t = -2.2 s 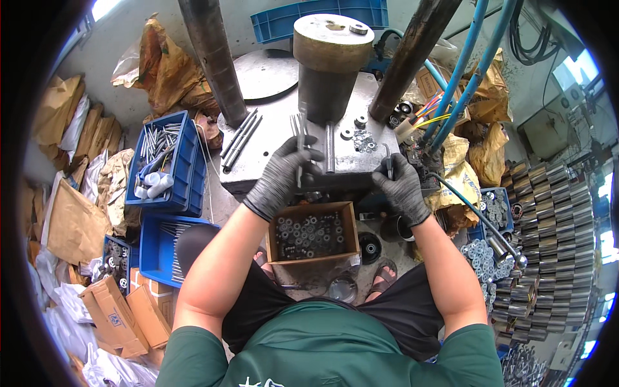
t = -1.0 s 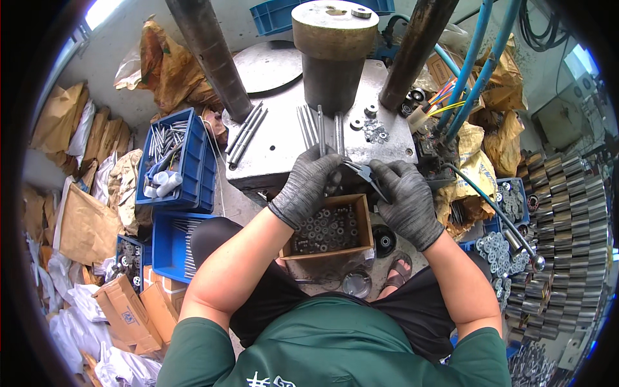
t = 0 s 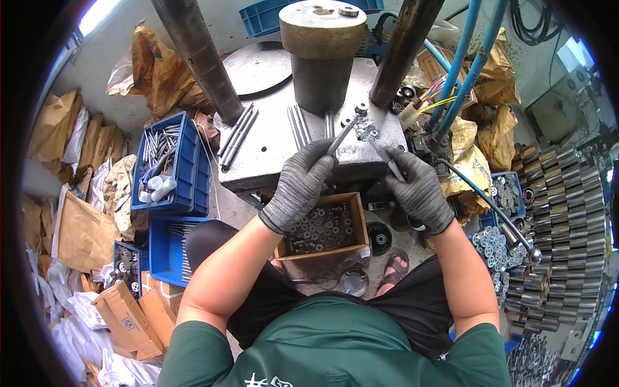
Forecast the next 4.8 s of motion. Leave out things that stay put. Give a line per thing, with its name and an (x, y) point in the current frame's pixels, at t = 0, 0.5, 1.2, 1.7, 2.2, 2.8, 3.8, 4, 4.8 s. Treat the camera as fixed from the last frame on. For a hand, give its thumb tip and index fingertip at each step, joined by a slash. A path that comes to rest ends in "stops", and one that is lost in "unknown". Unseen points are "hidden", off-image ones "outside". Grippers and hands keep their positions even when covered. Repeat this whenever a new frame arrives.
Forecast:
metal circlip pliers: (390, 163) (413, 162) (390, 183) (371, 193) (364, 189) (369, 183) (381, 133) (388, 143) (388, 153)
slim steel shaft: (337, 143) (349, 157) (358, 172) (359, 169) (350, 159) (345, 151) (329, 137) (325, 136) (349, 155)
left hand: (329, 161)/(333, 147) (335, 170)/(338, 156) (335, 173)/(347, 163) (334, 178)/(355, 163) (325, 172)/(347, 154) (321, 163)/(345, 148) (315, 156)/(343, 138) (311, 156)/(342, 136) (358, 172)/(357, 170)
right hand: (391, 174)/(387, 151) (414, 182)/(409, 155) (398, 205)/(385, 178) (380, 216)/(367, 190) (370, 207)/(358, 184) (374, 210)/(359, 183) (389, 142)/(386, 127) (395, 151)/(395, 140) (367, 173)/(373, 157)

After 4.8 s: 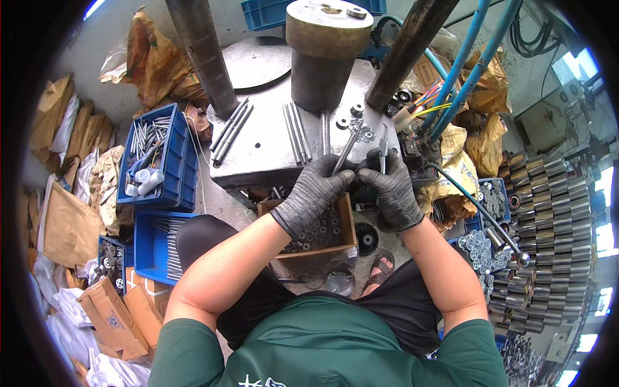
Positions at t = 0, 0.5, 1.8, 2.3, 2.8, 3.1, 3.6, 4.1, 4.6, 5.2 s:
metal circlip pliers: (383, 155) (363, 162) (360, 171) (397, 155) (385, 178) (374, 189) (372, 190) (388, 165) (383, 143) (368, 149)
slim steel shaft: (344, 155) (315, 138) (310, 138) (337, 151) (348, 172) (348, 178) (340, 176) (236, 133) (243, 130) (243, 130)
left hand: (353, 172)/(352, 170) (329, 154)/(330, 155) (325, 153)/(326, 150) (329, 160)/(335, 143) (335, 173)/(346, 159) (343, 174)/(351, 170) (334, 163)/(350, 171) (257, 144)/(264, 121) (272, 134)/(267, 121) (274, 141)/(267, 119)
right hand: (362, 174)/(368, 158) (369, 187)/(364, 155) (376, 177)/(365, 159) (393, 170)/(393, 148) (390, 194)/(383, 170) (381, 206)/(372, 181) (376, 214)/(362, 191) (385, 188)/(380, 177) (381, 153)/(381, 141) (376, 158)/(372, 144)

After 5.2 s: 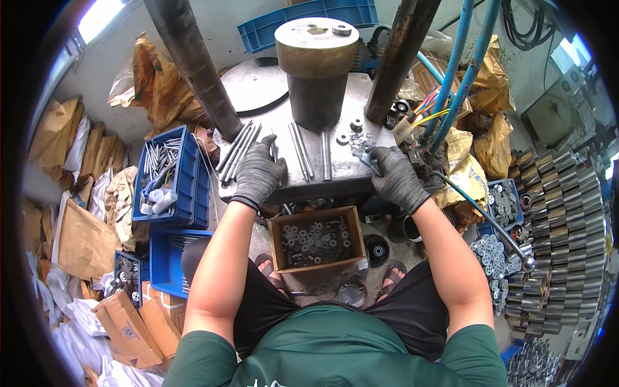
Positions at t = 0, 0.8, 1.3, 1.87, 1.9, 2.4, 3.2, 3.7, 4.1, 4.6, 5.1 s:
metal circlip pliers: (369, 163) (375, 172) (378, 172) (355, 185) (351, 185) (351, 186) (394, 169) (383, 191) (370, 197) (360, 204) (355, 201)
slim steel shaft: (298, 152) (282, 145) (342, 175) (306, 158) (304, 158) (304, 159) (337, 170) (345, 183) (345, 183) (348, 184) (342, 171)
left hand: (278, 160)/(270, 139) (287, 157)/(294, 137) (349, 189)/(348, 186) (325, 172)/(325, 172) (324, 171)/(324, 171) (321, 170)/(319, 171) (329, 181)/(331, 167) (325, 184)/(334, 180) (325, 187)/(337, 178) (323, 195)/(340, 183) (315, 185)/(336, 169)
right hand: (377, 170)/(373, 157) (378, 173)/(379, 170) (360, 188)/(364, 175) (369, 205)/(361, 169) (370, 205)/(360, 171) (370, 201)/(356, 174) (397, 187)/(394, 165) (393, 207)/(378, 183) (376, 211)/(367, 190) (371, 218)/(359, 195) (360, 212)/(352, 185)

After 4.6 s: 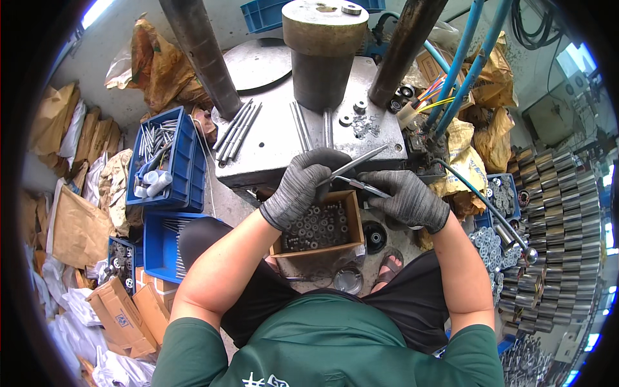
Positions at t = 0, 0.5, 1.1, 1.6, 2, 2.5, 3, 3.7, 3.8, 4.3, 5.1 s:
metal circlip pliers: (363, 187) (358, 183) (379, 171) (366, 161) (386, 152) (390, 158) (374, 158) (358, 169) (357, 169) (397, 151) (381, 185)
slim steel shaft: (351, 165) (346, 152) (330, 127) (324, 135) (327, 137) (345, 156) (321, 141) (316, 140) (314, 139) (342, 150) (351, 175)
left hand: (325, 176)/(343, 164) (318, 165)/(339, 150) (313, 143)/(324, 126) (304, 143)/(327, 135) (318, 158)/(333, 137) (347, 169)/(352, 164) (333, 156)/(336, 158) (328, 154)/(326, 154) (326, 153)/(328, 153) (332, 158)/(339, 145) (343, 171)/(352, 165)
right hand: (373, 202)/(361, 178) (363, 195)/(355, 167) (384, 178)/(380, 159) (376, 164)/(373, 154) (378, 161)/(380, 154) (366, 173)/(373, 156) (372, 184)/(373, 149) (379, 178)/(364, 158) (379, 178)/(365, 158) (395, 167)/(393, 144) (388, 200)/(377, 178)

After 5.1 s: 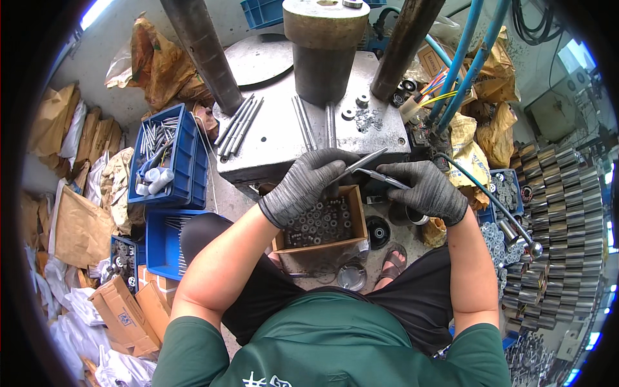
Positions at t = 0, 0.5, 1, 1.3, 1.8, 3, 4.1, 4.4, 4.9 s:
metal circlip pliers: (384, 179) (382, 181) (379, 180) (386, 170) (409, 132) (393, 152) (397, 160) (382, 155) (369, 165)
slim steel shaft: (354, 167) (352, 172) (347, 169) (330, 154) (252, 124) stops
slim steel shaft: (301, 126) (301, 126) (301, 126) (301, 126) (301, 126) (294, 134) (351, 147) (323, 133) (315, 133)
left hand: (346, 164)/(355, 159) (347, 166)/(358, 165) (341, 156)/(355, 165) (335, 159)/(339, 157) (259, 130)/(259, 121) (302, 153)/(307, 139) (369, 164)/(366, 162) (345, 152)/(343, 153) (335, 150)/(332, 152)
right hand: (392, 194)/(380, 172) (391, 199)/(377, 173) (384, 202)/(372, 174) (388, 196)/(375, 166) (405, 154)/(401, 136) (396, 155)/(396, 147) (377, 163)/(380, 150) (375, 182)/(370, 155) (385, 173)/(375, 154)

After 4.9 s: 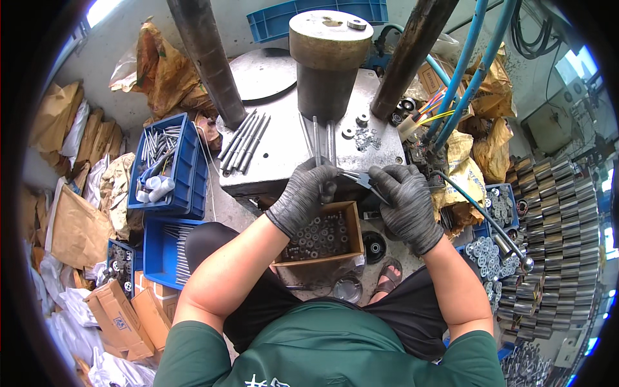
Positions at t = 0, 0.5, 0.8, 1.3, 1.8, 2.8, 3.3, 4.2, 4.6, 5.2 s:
metal circlip pliers: (368, 184) (368, 185) (391, 174) (404, 175) (379, 199) (365, 201) (377, 143) (389, 165) (382, 174) (373, 174)
slim steel shaft: (317, 153) (321, 154) (333, 152) (350, 168) (364, 180) (342, 161) (329, 156) (329, 152) (344, 167) (328, 155)
left hand: (335, 168)/(333, 170) (337, 171)/(333, 172) (331, 168)/(338, 161) (340, 180)/(343, 166) (343, 181)/(356, 174) (324, 164)/(343, 154) (319, 165)/(338, 150) (334, 170)/(340, 161) (356, 183)/(356, 179) (341, 167)/(343, 173)
right hand: (383, 192)/(374, 174) (384, 194)/(372, 175) (399, 187)/(393, 165) (406, 190)/(403, 167) (385, 217)/(374, 193) (371, 225)/(360, 201) (388, 151)/(382, 133) (385, 175)/(387, 168) (362, 191)/(366, 181) (372, 198)/(374, 168)

